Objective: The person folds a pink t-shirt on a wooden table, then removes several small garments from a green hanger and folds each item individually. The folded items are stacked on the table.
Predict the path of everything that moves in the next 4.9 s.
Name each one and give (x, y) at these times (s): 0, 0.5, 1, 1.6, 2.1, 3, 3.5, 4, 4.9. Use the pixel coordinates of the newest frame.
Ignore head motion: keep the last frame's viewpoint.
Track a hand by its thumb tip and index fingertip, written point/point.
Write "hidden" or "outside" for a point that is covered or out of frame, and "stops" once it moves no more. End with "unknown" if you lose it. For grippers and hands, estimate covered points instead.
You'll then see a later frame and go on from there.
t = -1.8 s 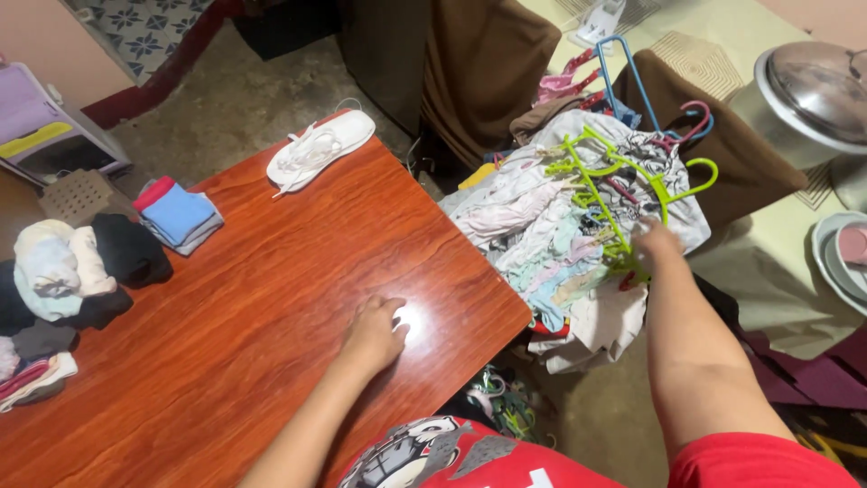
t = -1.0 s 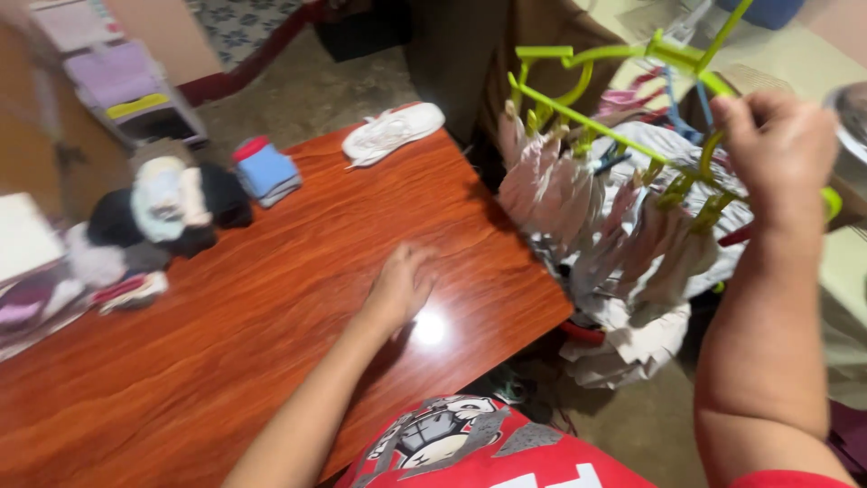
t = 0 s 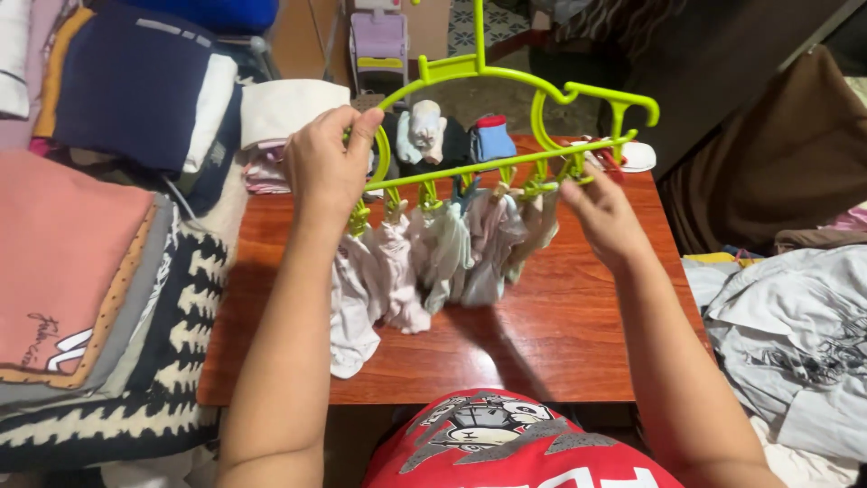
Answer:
lime green clip hanger: (488, 122) (485, 107) (502, 96) (520, 81) (542, 76) (543, 78) (552, 89) (558, 80) (515, 91)
plain white shorts: (352, 305) (350, 311) (364, 307) (390, 296) (410, 288) (426, 288) (433, 290) (429, 287) (436, 280)
mint green garment: (535, 230) (544, 232) (520, 278) stops
pale pink garment: (400, 278) (397, 276) (408, 272) (437, 268) (462, 259) (491, 248) (483, 250) (491, 242) (493, 240)
small pink printed underwear: (499, 224) (481, 225) (500, 196) (535, 169) (559, 152) (552, 172) (548, 185) stops
small light blue garment: (485, 278) (500, 280) (505, 262) (550, 241) (581, 184) (556, 243) stops
left hand: (379, 108)/(358, 132) (365, 107)/(356, 137) (383, 111)/(377, 141) (409, 117)/(410, 149) (433, 116)/(436, 149) (457, 105)/(462, 143) (453, 107)/(449, 142) (459, 105)/(457, 141) (443, 100)/(456, 136)
right hand: (569, 181)/(561, 162) (587, 152)/(579, 124) (551, 154)/(553, 129) (574, 125)/(571, 103) (583, 105)/(577, 108) (577, 111)/(569, 97) (574, 129)/(558, 109) (584, 126)/(577, 106) (521, 165)/(518, 149)

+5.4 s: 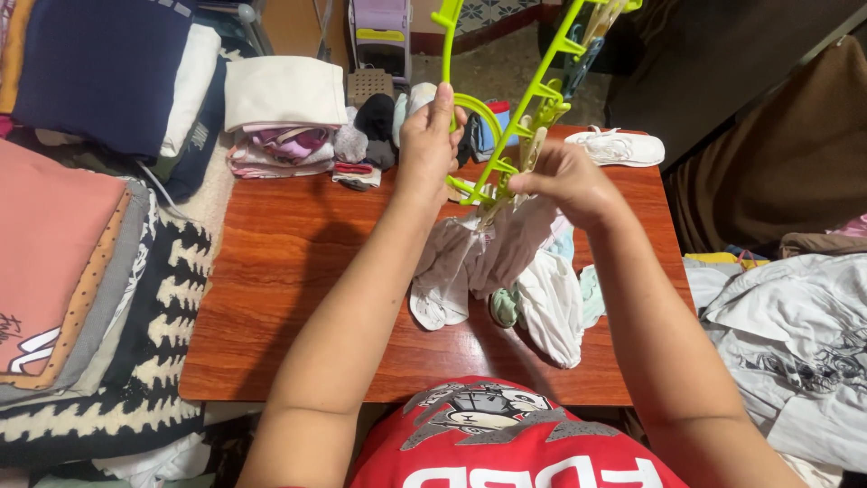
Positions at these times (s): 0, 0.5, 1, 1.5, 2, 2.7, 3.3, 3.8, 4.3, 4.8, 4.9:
lime green clip hanger: (504, 81) (495, 85) (500, 93) (632, 110) (732, 220) outside (624, 429) (624, 429) (624, 429) hidden hidden
plain white shorts: (440, 278) (442, 277) (445, 275) (461, 266) (461, 266) (461, 266) (461, 266) (440, 276) (514, 253) (461, 211) (459, 217)
white patterned shorts: hidden hidden hidden hidden hidden hidden hidden hidden (569, 211) (597, 203) (597, 203)
pale pink garment: (515, 237) hidden hidden hidden hidden hidden hidden (520, 368) (502, 334) (517, 299) (517, 299)
small white garment: (553, 309) (553, 309) (553, 309) (553, 309) (553, 309) (553, 309) (601, 301) (557, 322) (561, 323) (570, 314) (571, 321)
small pink printed underwear: (585, 200) (585, 200) (585, 200) (585, 200) (585, 200) (585, 200) (585, 200) (608, 185) (686, 261) stops
small light blue garment: (562, 241) (562, 241) (562, 241) (562, 241) (562, 241) (562, 241) (562, 241) (505, 222) (613, 248) (633, 244) (633, 244)
left hand: (441, 84)/(459, 124) (443, 79)/(460, 117) (448, 80)/(467, 117) (548, 270)/(537, 225) (580, 331)/(592, 294) (602, 397)/(621, 374) (546, 281)/(554, 270) (496, 358)/(519, 330) (504, 299)/(525, 279) (453, 175)/(453, 172) (459, 182)/(454, 181)
right hand: (516, 181)/(509, 161) (502, 203)/(493, 180) (510, 190)/(505, 177) (617, 180)/(606, 170) (716, 360)/(699, 347) outside (659, 415)/(675, 405) (506, 275)/(507, 209) (590, 277)/(605, 250) (597, 276)/(616, 238) (559, 301)/(566, 255)

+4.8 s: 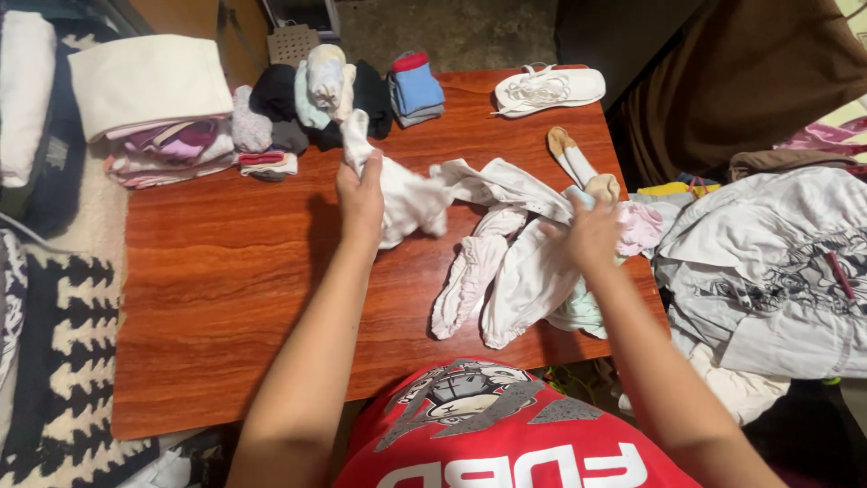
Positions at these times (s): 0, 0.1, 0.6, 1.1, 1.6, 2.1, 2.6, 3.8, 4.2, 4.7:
plain white shorts: (396, 192) (393, 200) (410, 233) (403, 232) (406, 243) (430, 243) (435, 257) (380, 269) (362, 275) (415, 264)
white patterned shorts: (508, 187) (508, 187) (508, 187) (483, 214) (530, 197) (545, 247) (598, 270) hidden hidden hidden
mint green garment: (580, 309) (580, 309) (580, 309) (580, 309) (580, 309) (546, 304) (560, 261) (544, 286) stops
pale pink garment: (471, 275) (471, 275) (535, 226) (540, 182) stops
small white garment: (526, 282) (527, 290) (569, 263) (620, 254) stops
left hand: (377, 156)/(377, 151) (384, 163)/(380, 162) (407, 205)/(396, 190) (389, 203)/(382, 199) (392, 214)/(386, 208) (421, 214)/(416, 207) (436, 219)/(429, 216) (370, 192)/(367, 194) (314, 200)/(314, 181) (321, 259)/(316, 242)
right hand: (548, 240)/(563, 196) (512, 271)/(513, 222) (570, 234)/(560, 224) (528, 237)/(527, 214) (562, 192)/(553, 173) (573, 262)/(566, 222) (563, 251)/(604, 204) (386, 218)/(405, 205) (399, 248)/(401, 247) (527, 218)/(525, 222)

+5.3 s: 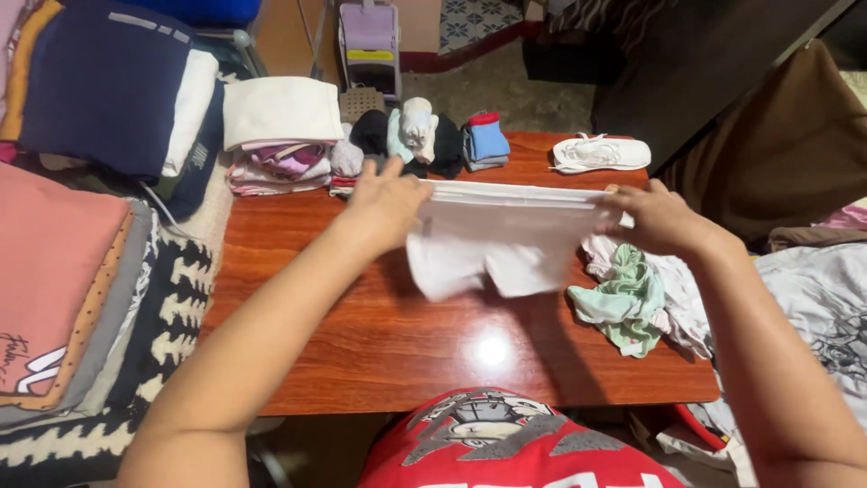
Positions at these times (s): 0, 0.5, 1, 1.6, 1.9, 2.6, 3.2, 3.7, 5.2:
plain white shorts: (501, 237) (513, 239) (505, 262) (511, 257) (511, 250) (474, 222) (463, 272) (456, 282) (261, 97)
left hand: (414, 224)/(427, 191) (425, 229)/(417, 221) (434, 193)/(440, 185) (526, 227)/(506, 227) (499, 251)/(491, 231) (451, 260)/(471, 243) (445, 273)/(433, 258) (436, 293)/(405, 281) (332, 174)/(314, 146)
right hand: (597, 231)/(595, 200) (626, 225)/(624, 215) (577, 184)/(577, 178) (540, 225)/(545, 213) (553, 246)/(556, 234) (527, 262)/(521, 251) (496, 268)/(493, 268) (480, 294)/(502, 292) (393, 188)/(390, 176)

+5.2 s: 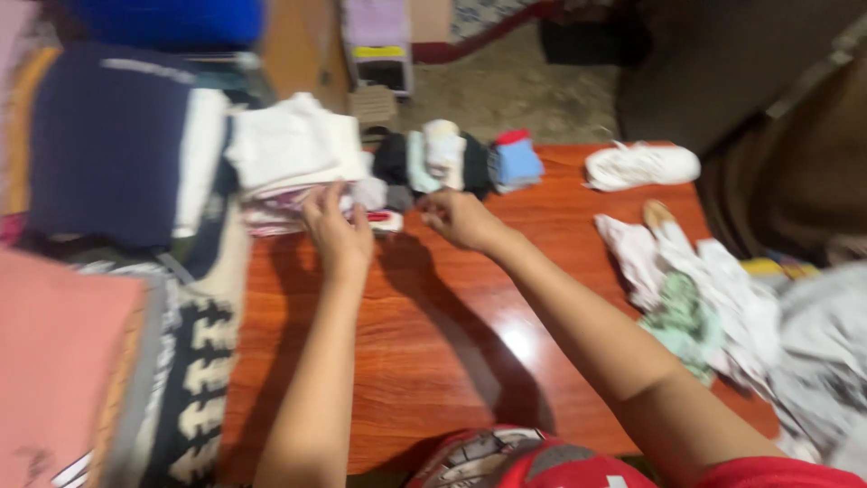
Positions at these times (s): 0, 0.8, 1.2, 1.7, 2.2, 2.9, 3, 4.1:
white patterned shorts: hidden (708, 284) (693, 272) (530, 312) (543, 333) (564, 303) (564, 331) (543, 216)
left hand: (360, 208)/(341, 181) (563, 331)/(565, 305) (613, 328)/(605, 256) (521, 316)/(536, 306) (531, 311)/(552, 281) (544, 310)/(547, 313) (529, 293)/(546, 299) (443, 275)/(443, 230)
right hand: (425, 219)/(421, 205) (692, 287)/(710, 286) (720, 219)/(724, 233) (547, 321)/(565, 302) (550, 328)/(544, 305) (613, 275)/(575, 276) (616, 292)/(570, 286) (635, 252)/(635, 220)

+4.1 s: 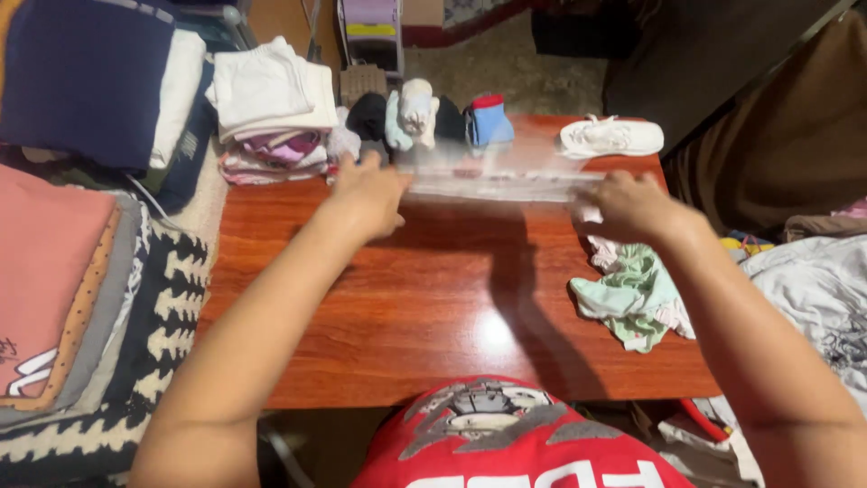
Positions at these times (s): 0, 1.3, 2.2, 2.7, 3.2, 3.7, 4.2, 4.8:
white patterned shorts: (499, 176) (499, 254) (509, 256) (497, 225) (470, 297) (466, 273) (446, 262) (267, 39)
left hand: (400, 227)/(403, 185) (472, 208)/(478, 202) (494, 264)/(498, 228) (460, 234)/(464, 222) (439, 342)/(453, 335) (441, 270)/(417, 248) (421, 272)/(409, 261) (230, 73)/(232, 51)
right hand: (586, 217)/(588, 186) (533, 195)/(537, 187) (554, 262)/(548, 213) (518, 231)/(526, 219) (506, 335)/(497, 321) (494, 255)/(506, 255) (472, 253)/(490, 236) (327, 68)/(313, 30)

